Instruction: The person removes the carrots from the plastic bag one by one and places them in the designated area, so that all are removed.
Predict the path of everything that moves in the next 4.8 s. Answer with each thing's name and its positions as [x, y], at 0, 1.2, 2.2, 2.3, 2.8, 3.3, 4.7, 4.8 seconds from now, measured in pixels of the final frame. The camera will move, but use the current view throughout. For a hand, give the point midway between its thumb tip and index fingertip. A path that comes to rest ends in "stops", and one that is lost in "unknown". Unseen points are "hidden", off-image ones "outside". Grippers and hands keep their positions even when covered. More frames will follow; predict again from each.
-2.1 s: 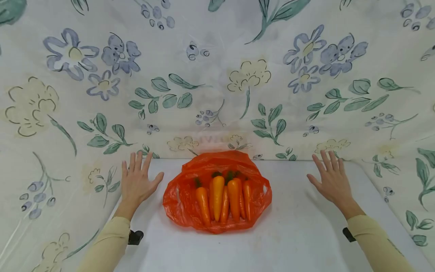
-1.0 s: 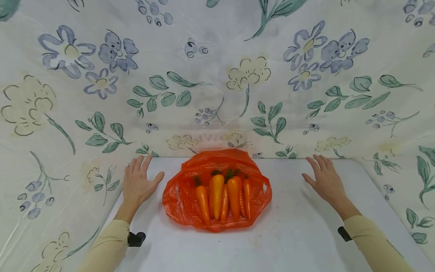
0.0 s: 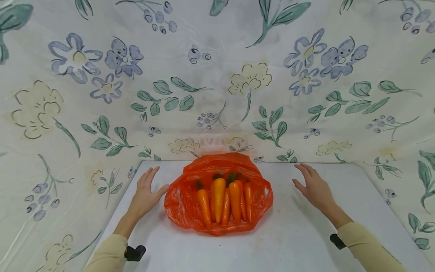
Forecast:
left hand: [153, 175] [165, 181] [173, 186] [173, 186] [177, 190] [179, 198] [182, 205] unknown
right hand: [283, 173] [252, 173] [224, 187] [224, 187] stops

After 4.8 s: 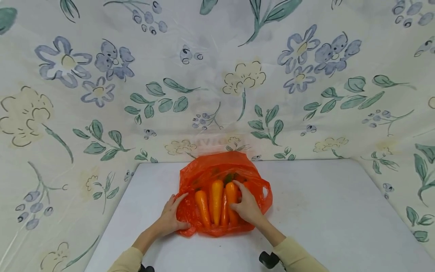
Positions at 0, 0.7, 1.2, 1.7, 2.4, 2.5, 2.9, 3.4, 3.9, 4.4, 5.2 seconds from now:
orange carrot with green top: [232, 201] [236, 208] [238, 212] [242, 214] [249, 205] [250, 204] [258, 200] [272, 193] [279, 192] [282, 195] [279, 200]
right hand: [220, 191] [223, 195] [223, 198] [226, 200] [236, 190] [238, 190] [246, 186] [262, 179] [270, 178] [272, 182] [268, 188]

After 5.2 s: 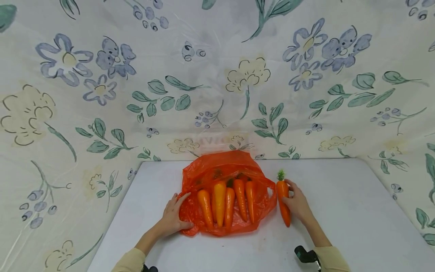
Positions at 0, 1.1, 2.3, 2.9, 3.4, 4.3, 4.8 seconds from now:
right hand: [272, 188] [271, 191] [273, 192] [274, 190] [271, 187] [266, 179] [265, 176]

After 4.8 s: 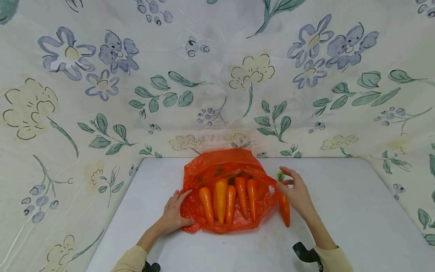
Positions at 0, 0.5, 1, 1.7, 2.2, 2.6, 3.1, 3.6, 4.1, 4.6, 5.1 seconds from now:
right hand: [267, 174] [260, 176] [250, 180] [234, 188] [227, 189] [221, 187] [216, 188] [211, 189] stops

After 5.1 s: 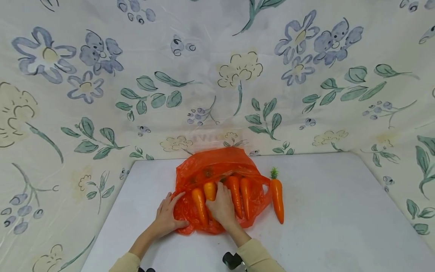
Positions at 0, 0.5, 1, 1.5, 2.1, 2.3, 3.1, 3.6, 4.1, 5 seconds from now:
yellow-orange carrot with green top: [211, 202] [211, 201] [212, 202] [212, 202] [215, 202] [216, 203] [223, 203] [224, 209] [219, 219] [221, 215]
right hand: [202, 190] [202, 188] [203, 188] [203, 189] [206, 189] [207, 189] [212, 190] [211, 197] [203, 208] [205, 204]

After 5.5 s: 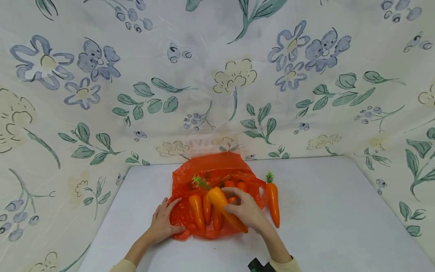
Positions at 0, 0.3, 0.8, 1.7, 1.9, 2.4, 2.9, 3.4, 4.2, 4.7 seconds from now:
yellow-orange carrot with green top: [225, 209] [233, 201] [245, 192] [268, 182] [273, 184] [279, 190] [285, 193] [288, 197] [289, 203] [286, 202]
right hand: [212, 197] [220, 189] [234, 181] [258, 171] [265, 172] [271, 177] [277, 182] [280, 186] [278, 194] [275, 192]

